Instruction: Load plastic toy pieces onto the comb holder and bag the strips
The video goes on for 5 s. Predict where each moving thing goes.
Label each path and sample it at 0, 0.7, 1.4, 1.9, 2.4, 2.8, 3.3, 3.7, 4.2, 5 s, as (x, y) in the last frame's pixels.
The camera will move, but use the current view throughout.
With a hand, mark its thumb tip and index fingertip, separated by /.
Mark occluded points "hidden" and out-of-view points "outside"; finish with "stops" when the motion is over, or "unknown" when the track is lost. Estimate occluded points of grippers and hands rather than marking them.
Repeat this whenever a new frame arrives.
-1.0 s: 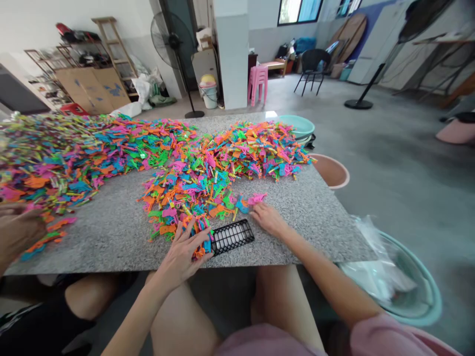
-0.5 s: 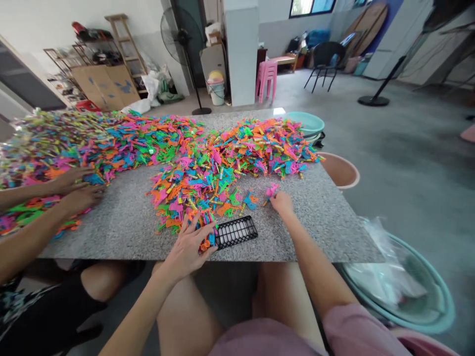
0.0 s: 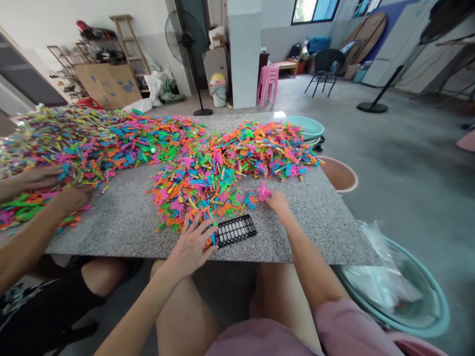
pink toy pieces: (254, 207) (217, 236) (215, 235) (214, 235) (216, 233) (214, 235) (211, 236) (211, 237) hidden hidden
blue and orange toy pieces: (249, 201) (249, 201) (257, 192) (246, 196) (218, 214) (213, 219) hidden hidden hidden hidden
orange toy pieces: hidden hidden (232, 206) (232, 206) (232, 206) (232, 206) (253, 210) (251, 215) (214, 234) (210, 241)
green and pink toy pieces: hidden hidden hidden hidden hidden hidden (237, 197) (237, 197) (237, 197) (253, 201)

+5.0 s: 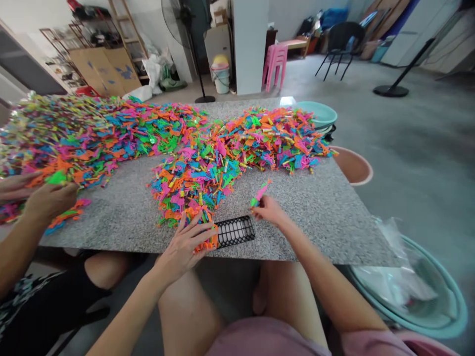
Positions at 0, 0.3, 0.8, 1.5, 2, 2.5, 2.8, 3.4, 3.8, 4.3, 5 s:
green and pink toy pieces: (259, 196) (221, 213) (214, 215) hidden hidden hidden hidden hidden hidden hidden hidden
green and blue toy pieces: hidden hidden hidden (238, 202) (247, 203) (219, 231) (219, 236) stops
green and pink toy pieces: hidden hidden hidden hidden hidden hidden hidden (252, 197) (252, 200) (243, 193) (222, 209)
left hand: (211, 247)/(219, 232) (210, 247)/(218, 234) (214, 247)/(222, 234) (213, 244)/(218, 233) (215, 244)/(220, 228) (214, 243)/(221, 221) (218, 243)/(223, 231) stops
right hand: (251, 209)/(249, 207) (219, 223)/(215, 218) (214, 223)/(211, 223) (245, 201)/(239, 198) (245, 219)/(244, 214) (221, 241)/(219, 234) (227, 233)/(223, 224) (262, 201)/(260, 197) (249, 193)/(247, 195) (241, 203)/(244, 210) (219, 219)/(216, 211)

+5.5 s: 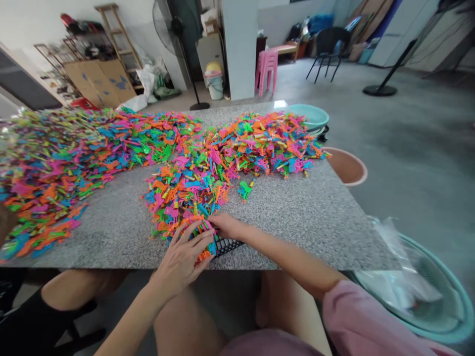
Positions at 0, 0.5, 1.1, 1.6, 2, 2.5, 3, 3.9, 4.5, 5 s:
black plastic comb holder: (223, 243) (225, 237) (223, 234) (227, 233) (224, 236) (224, 243) (225, 244) (222, 248) (224, 242) (224, 239)
green and blue toy pieces: (245, 189) (251, 190) (228, 232) (218, 246) (213, 246) (209, 254) (211, 254) hidden hidden hidden
green and blue toy pieces: hidden hidden hidden hidden (212, 185) (233, 196) (225, 201) (209, 222) (208, 221) hidden
green and orange toy pieces: hidden hidden hidden hidden hidden (238, 208) (238, 208) (238, 208) (244, 212) (220, 244)
left hand: (209, 253)/(215, 241) (210, 252)/(216, 242) (210, 251)/(216, 242) (217, 254)/(221, 232) (218, 249)/(220, 238) (208, 259)/(217, 245) (208, 260)/(217, 246) (209, 258)/(216, 246) (210, 258)/(215, 246) (215, 260)/(218, 235)
right hand: (218, 223)/(210, 222) (250, 206)/(247, 205) (223, 249)/(225, 248) (225, 248)/(220, 242) (221, 198)/(211, 188) (244, 203)/(239, 205) (225, 189)/(222, 192) (214, 229)/(208, 228) (246, 216)/(246, 216) (224, 253)/(221, 245)

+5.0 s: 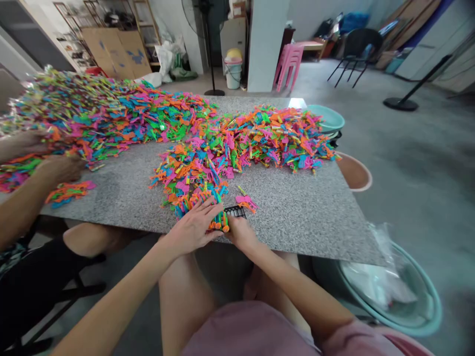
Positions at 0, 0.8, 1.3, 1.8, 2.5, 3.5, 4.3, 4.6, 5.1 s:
pink and orange toy pieces: (246, 203) (248, 196) (236, 204) (225, 203) hidden hidden hidden hidden hidden
blue and pink toy pieces: hidden hidden hidden hidden hidden (273, 185) (278, 189) (250, 212) (228, 213)
right hand: (227, 230)/(225, 223) (253, 198)/(250, 200) (227, 209)/(227, 206) (221, 208)/(217, 204) unknown

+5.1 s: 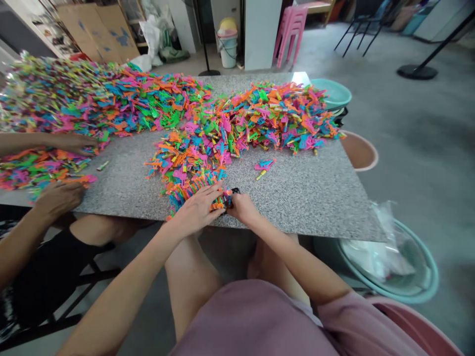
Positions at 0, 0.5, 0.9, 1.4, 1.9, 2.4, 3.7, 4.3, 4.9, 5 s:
pink and blue toy pieces: (263, 167) (263, 167) (263, 167) (263, 167) (246, 177) (219, 185) hidden hidden hidden hidden
pink and orange toy pieces: hidden hidden hidden hidden hidden hidden hidden (259, 186) (254, 200) (240, 198)
left hand: (224, 208)/(226, 195) (222, 207)/(228, 192) (221, 207)/(228, 189) (227, 206)/(229, 194) (223, 208)/(227, 198) (221, 208)/(226, 197) (219, 210)/(227, 201) (219, 211)/(227, 202) (220, 212)/(224, 204) (220, 212)/(224, 206)
right hand: (228, 208)/(228, 205) (229, 208)/(226, 206) (230, 211)/(227, 208) (244, 188)/(248, 183) (242, 188)/(243, 188) (223, 193)/(219, 193) (219, 167)/(218, 171) (252, 178)/(252, 173) (236, 209)/(234, 202) (229, 212)/(228, 207)

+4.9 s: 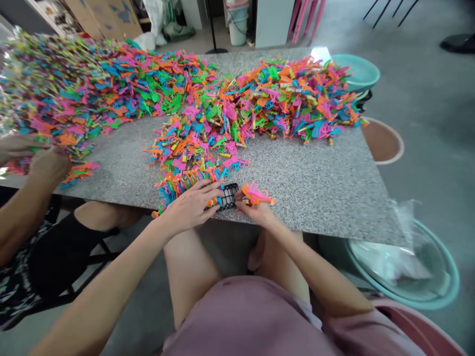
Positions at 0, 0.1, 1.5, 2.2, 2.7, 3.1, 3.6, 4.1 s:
pink and orange toy pieces: (256, 195) (241, 191) (222, 198) (220, 196) (219, 196) (219, 196) (218, 198) hidden
pink and blue toy pieces: hidden hidden hidden (252, 174) (279, 187) (289, 183) (249, 174) (219, 179)
left hand: (218, 206)/(224, 199) (218, 206)/(223, 200) (222, 206)/(226, 186) (222, 201)/(223, 188) (221, 203)/(223, 189) stops
right hand: (236, 203)/(235, 195) (229, 206)/(228, 201) (226, 205)/(222, 197) (260, 163)/(256, 162) (270, 190)/(282, 183) (289, 194)/(291, 193) (240, 187)/(241, 181) (217, 186)/(214, 183)

